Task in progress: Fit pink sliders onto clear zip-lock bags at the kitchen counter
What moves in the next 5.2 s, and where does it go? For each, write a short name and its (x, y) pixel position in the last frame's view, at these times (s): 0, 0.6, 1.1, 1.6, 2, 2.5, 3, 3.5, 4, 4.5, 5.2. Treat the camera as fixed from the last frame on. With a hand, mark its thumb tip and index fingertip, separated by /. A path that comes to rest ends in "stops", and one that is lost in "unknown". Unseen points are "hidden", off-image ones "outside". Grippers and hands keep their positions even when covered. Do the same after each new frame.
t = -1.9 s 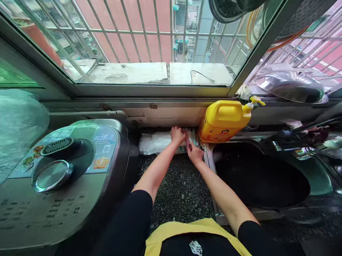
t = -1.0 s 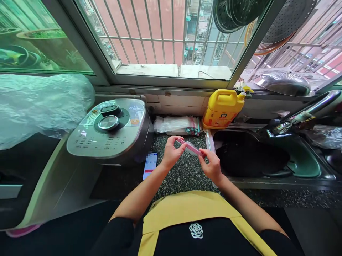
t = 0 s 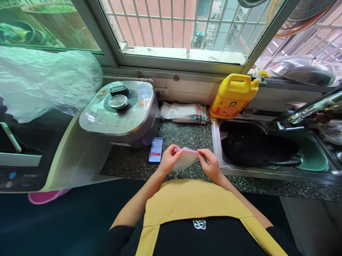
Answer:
left hand: (183, 150)/(180, 151) (177, 147)/(181, 154) (180, 145)/(180, 154) (183, 144)/(184, 153) (183, 143)/(183, 152) (182, 142)/(182, 152) (181, 143)/(180, 153) (181, 143)/(180, 152) (180, 142)/(181, 150) (184, 150)/(186, 150) (184, 149)/(185, 150)
right hand: (199, 155)/(196, 152) (200, 157)/(197, 154) (199, 157)/(198, 150) (190, 155)/(190, 153) (190, 153)/(189, 151) (190, 153)/(189, 152) (190, 153)/(189, 152) (190, 154)/(188, 153) (190, 152)/(188, 151) stops

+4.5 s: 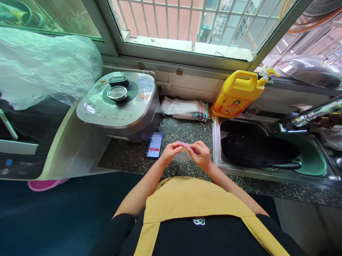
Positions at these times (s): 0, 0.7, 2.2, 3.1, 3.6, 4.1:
pink sealing clip: (185, 145) (186, 145) (194, 149) (197, 147) (201, 146) (196, 148)
clear plastic bag: (183, 155) (182, 155) (180, 148) (182, 147) (180, 144) (179, 143)
left hand: (183, 147)/(185, 147) (183, 146)/(184, 147) (176, 140)/(175, 141) (177, 137)/(177, 140) (174, 138)/(174, 140) (173, 135)/(175, 137)
right hand: (189, 149)/(188, 148) (188, 148)/(187, 146) (202, 150)/(203, 148) (205, 150)/(208, 147) (209, 150)/(212, 147) (203, 151)/(205, 148)

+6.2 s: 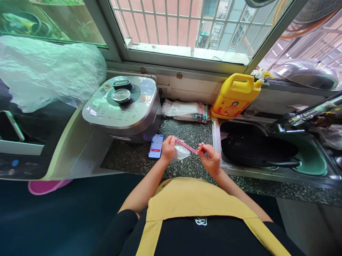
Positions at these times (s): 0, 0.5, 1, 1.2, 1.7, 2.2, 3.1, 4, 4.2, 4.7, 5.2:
pink sealing clip: (192, 149) (188, 146) (188, 145) (188, 145) (188, 145) (190, 147) (189, 146) (203, 142) (209, 139) (214, 134) (214, 133)
clear plastic bag: (181, 151) (183, 153) (184, 153) (184, 154) (185, 155) (184, 156) (183, 155) (196, 147) (200, 146) (199, 145) (201, 143)
left hand: (173, 137)/(177, 141) (177, 138)/(179, 142) (180, 138)/(180, 143) (181, 139)/(182, 143) (184, 141)/(185, 144) (187, 143)/(185, 143) (188, 142)/(186, 142) (202, 137)/(202, 139) (206, 138)/(206, 139) (202, 138)/(203, 140) (201, 136)/(203, 137)
right hand: (199, 150)/(197, 147) (196, 151)/(192, 145) (193, 150)/(189, 145) (192, 150)/(188, 146) (193, 150)/(188, 147) (189, 150)/(188, 148) (190, 149)/(189, 151) (201, 145)/(201, 146) (209, 142)/(209, 143) (214, 138)/(215, 140) (210, 135)/(211, 136)

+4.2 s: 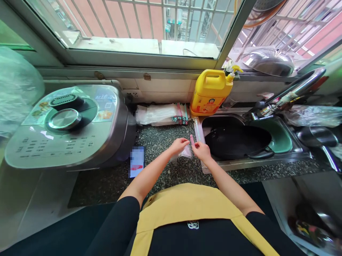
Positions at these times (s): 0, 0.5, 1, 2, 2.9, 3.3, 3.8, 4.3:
pink sealing clip: (192, 142) (197, 131) (196, 137) stops
clear plastic bag: (185, 151) (184, 150) (185, 148) (178, 143) (166, 153) (170, 164) (160, 159) (87, 127)
left hand: (189, 142)/(189, 143) (186, 141)/(187, 143) (184, 141)/(186, 141) (176, 149)/(172, 146) (174, 161)/(171, 156) (162, 153)/(165, 153) (138, 147)/(144, 151) outside/(12, 119)
right hand: (193, 145)/(193, 146) (197, 138)/(199, 139) (193, 137)/(194, 137) (178, 150)/(179, 151) (174, 153)/(176, 154) (172, 152)/(173, 148) (168, 144)/(170, 145) (124, 98)/(127, 101)

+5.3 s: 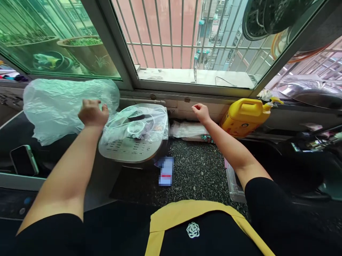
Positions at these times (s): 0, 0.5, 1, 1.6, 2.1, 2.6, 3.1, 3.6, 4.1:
pink sealing clip: hidden hidden hidden (208, 129) (208, 130) (210, 131) (213, 134) (210, 155) (202, 174)
clear plastic bag: hidden hidden hidden (202, 132) (203, 132) (204, 134) (207, 140) (202, 166) (195, 186)
left hand: (106, 106)/(103, 103) (192, 106)/(190, 110) (205, 130)/(204, 133) (204, 124)/(203, 124) (205, 125)/(204, 125) (205, 127)/(206, 125) (206, 131)/(208, 126) (205, 150)/(202, 145) (185, 168)/(185, 166)
right hand: (192, 107)/(191, 109) (214, 126)/(214, 127) (216, 136)/(214, 139) (209, 134)/(211, 134) (211, 135)/(211, 135) (213, 135)/(213, 133) (218, 142)/(217, 140) (216, 164)/(214, 161) (211, 183)/(209, 183)

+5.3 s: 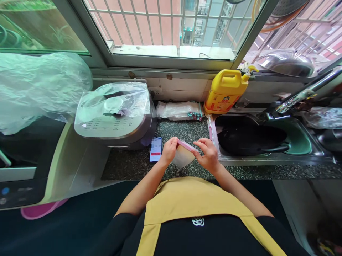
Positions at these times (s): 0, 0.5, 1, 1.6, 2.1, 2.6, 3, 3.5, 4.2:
pink sealing clip: (186, 146) (183, 142) (183, 143) (183, 143) (182, 142) (181, 142) (181, 141) stops
right hand: (193, 149)/(192, 143) (188, 147)/(186, 144) (187, 147)/(185, 145) (188, 146)/(185, 144) (187, 146)/(184, 144) (186, 145)/(184, 144) stops

